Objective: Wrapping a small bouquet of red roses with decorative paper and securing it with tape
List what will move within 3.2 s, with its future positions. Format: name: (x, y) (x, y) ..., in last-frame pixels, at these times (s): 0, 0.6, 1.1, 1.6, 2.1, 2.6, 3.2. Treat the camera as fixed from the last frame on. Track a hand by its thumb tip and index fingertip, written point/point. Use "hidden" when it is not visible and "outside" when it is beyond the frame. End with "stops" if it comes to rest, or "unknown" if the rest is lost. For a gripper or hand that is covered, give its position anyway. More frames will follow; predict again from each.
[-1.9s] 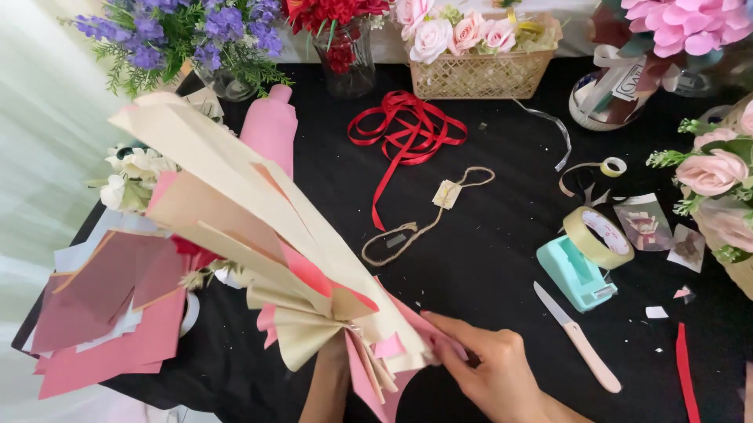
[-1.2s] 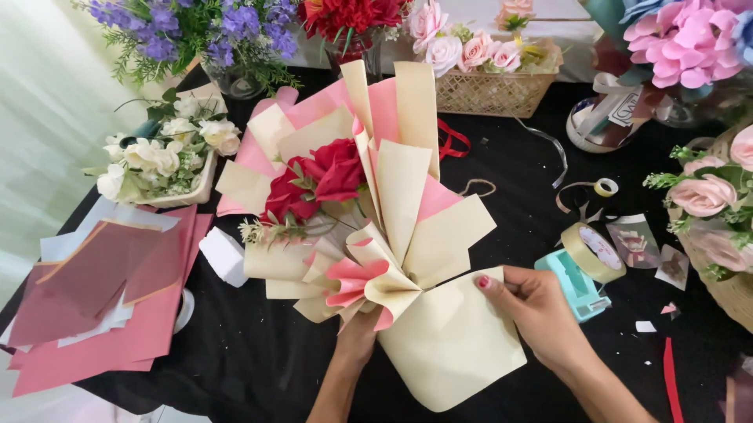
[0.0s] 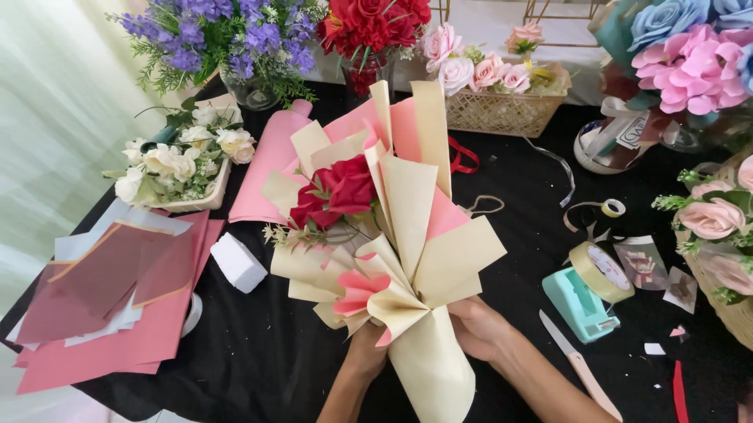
wrapped red rose bouquet: (382, 229) (377, 228) (393, 224) (499, 274) (489, 290) (489, 293) (411, 255)
cream and pink paper sheet: (433, 364) (433, 360) (423, 357) (496, 398) (492, 407) (491, 409) (466, 392)
left hand: (404, 306)/(405, 291) (404, 301)/(402, 286) (426, 292)/(417, 279) (503, 358)/(496, 323) (498, 363)/(489, 346) (497, 367)/(490, 345) (428, 344)/(430, 339)
right hand: (431, 301)/(420, 287) (431, 312)/(415, 290) (453, 316)/(431, 286) (515, 347)/(512, 316) (510, 365)/(501, 335) (506, 386)/(500, 356) (515, 358)/(501, 304)

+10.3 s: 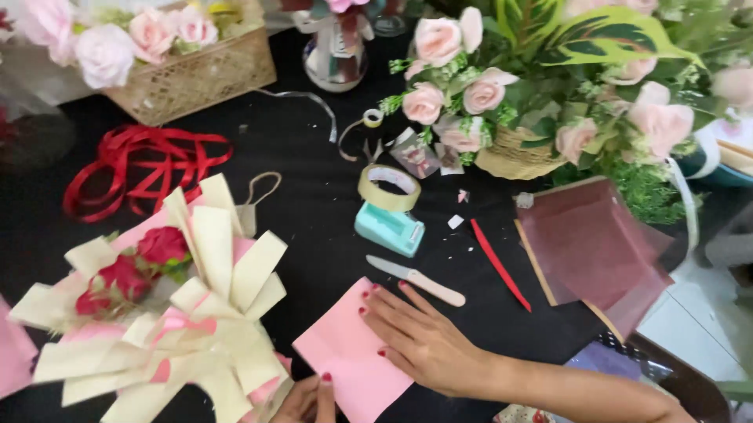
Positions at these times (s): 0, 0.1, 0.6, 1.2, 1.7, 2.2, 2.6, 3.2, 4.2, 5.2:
left hand: (323, 380)/(329, 384) (324, 381)/(328, 378) (325, 381)/(331, 380) (421, 347)/(401, 331) (410, 354)/(369, 292) (398, 342)/(362, 293) (399, 344)/(364, 294) (400, 347)/(367, 296) stops
right hand: (381, 345)/(364, 319) (379, 352)/(362, 317) (381, 353)/(370, 308) (384, 359)/(366, 312) (387, 348)/(369, 306) (398, 311)/(394, 294) (401, 313)/(395, 276) (394, 316)/(383, 265) (399, 324)/(387, 303) (401, 324)/(389, 302)

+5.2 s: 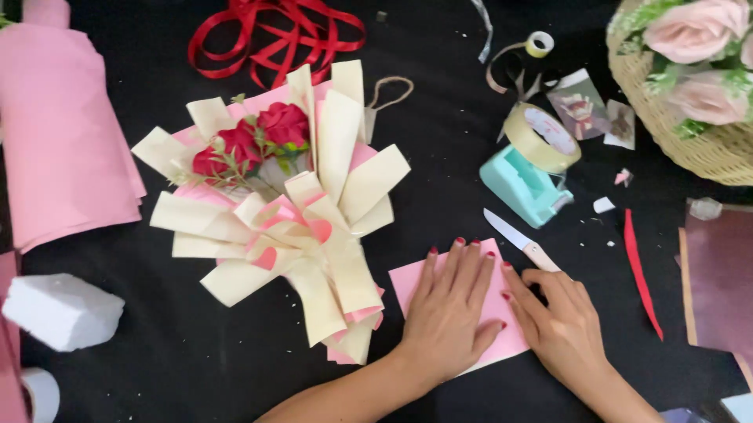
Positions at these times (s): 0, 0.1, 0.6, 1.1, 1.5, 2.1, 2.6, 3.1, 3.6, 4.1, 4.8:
small pink-handled knife: (532, 250) (532, 250) (532, 250) (532, 250) (532, 250) (557, 283) (577, 396) (536, 369) (553, 368) (550, 329) (557, 273)
left hand: (499, 324)/(487, 256) (501, 321)/(487, 256) (503, 325)/(487, 259) (503, 327)/(502, 257) (502, 328)/(502, 257) (506, 326)/(511, 257) (499, 328)/(505, 260) (515, 336)/(506, 260) (515, 338)/(507, 259) (512, 340)/(506, 259) (511, 330)/(505, 256)
right hand: (508, 296)/(504, 269) (510, 294)/(505, 267) (517, 291)/(507, 264) (512, 313)/(515, 281) (539, 362)/(537, 330) (579, 306)/(577, 277) outside/(594, 392) (538, 393)/(549, 370) (555, 388)/(565, 366) (551, 349)/(559, 327) (564, 277)/(576, 244)

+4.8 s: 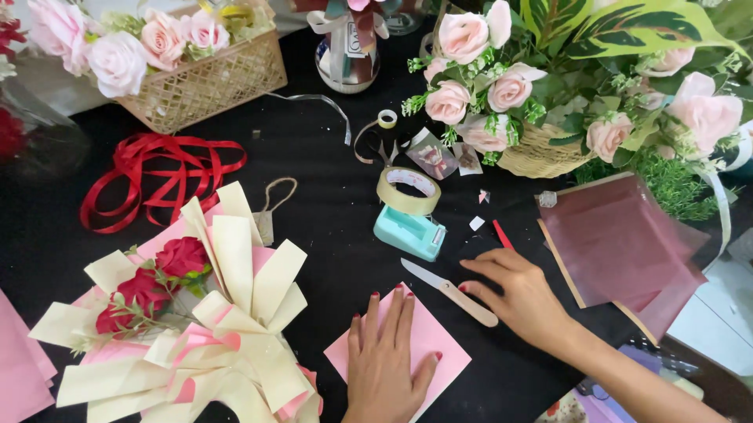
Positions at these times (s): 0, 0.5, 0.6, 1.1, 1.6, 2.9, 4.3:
cream and pink paper sheet: (398, 355) (394, 360) (393, 368) (391, 343) (380, 310) (360, 330) (367, 339)
pink paper square: hidden (403, 336) (411, 341) (540, 233) (541, 263) stops
left hand: (441, 357)/(410, 295) (400, 338)/(388, 297) (399, 348)/(394, 309) (444, 379)/(412, 318) (335, 341)/(364, 324) (355, 343)/(343, 314) (364, 347)/(362, 325)
right hand: (460, 294)/(459, 263) (435, 398)/(417, 359) (436, 383)/(425, 368) (561, 281)/(558, 277) (419, 304)/(402, 256) (391, 329)/(379, 298) (396, 345)/(400, 341)

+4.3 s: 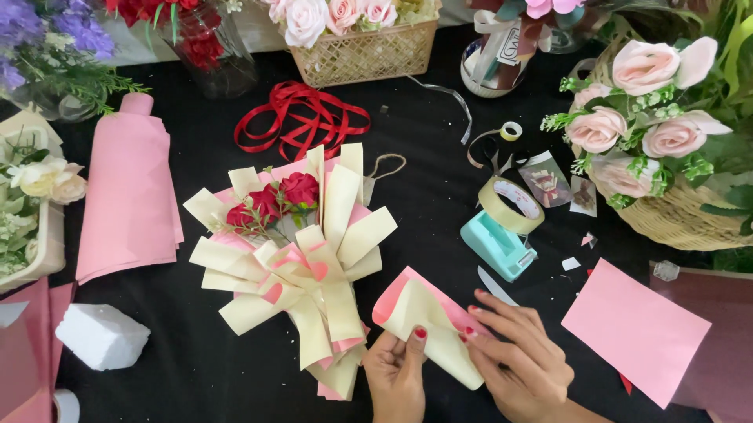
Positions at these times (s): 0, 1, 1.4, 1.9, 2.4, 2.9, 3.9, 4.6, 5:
cream and pink paper sheet: (429, 323) (431, 318) (452, 330) (425, 323) (445, 339) (458, 336) (443, 312) (418, 314) (420, 314)
left hand: (421, 330)/(424, 311) (421, 326)/(429, 322) (433, 347)/(431, 316) (431, 331)/(428, 313) (436, 330)/(425, 364) (439, 331)/(445, 320) (432, 328)/(409, 296) (431, 332)/(401, 308) (436, 335)/(393, 304)
right hand: (460, 339)/(466, 336) (433, 350)/(454, 329) (476, 315)/(474, 313) (476, 318)/(483, 318) (462, 353)/(475, 277) (468, 318)/(464, 299) (474, 318)/(473, 320) (442, 334)/(451, 332) (447, 328)/(454, 326)

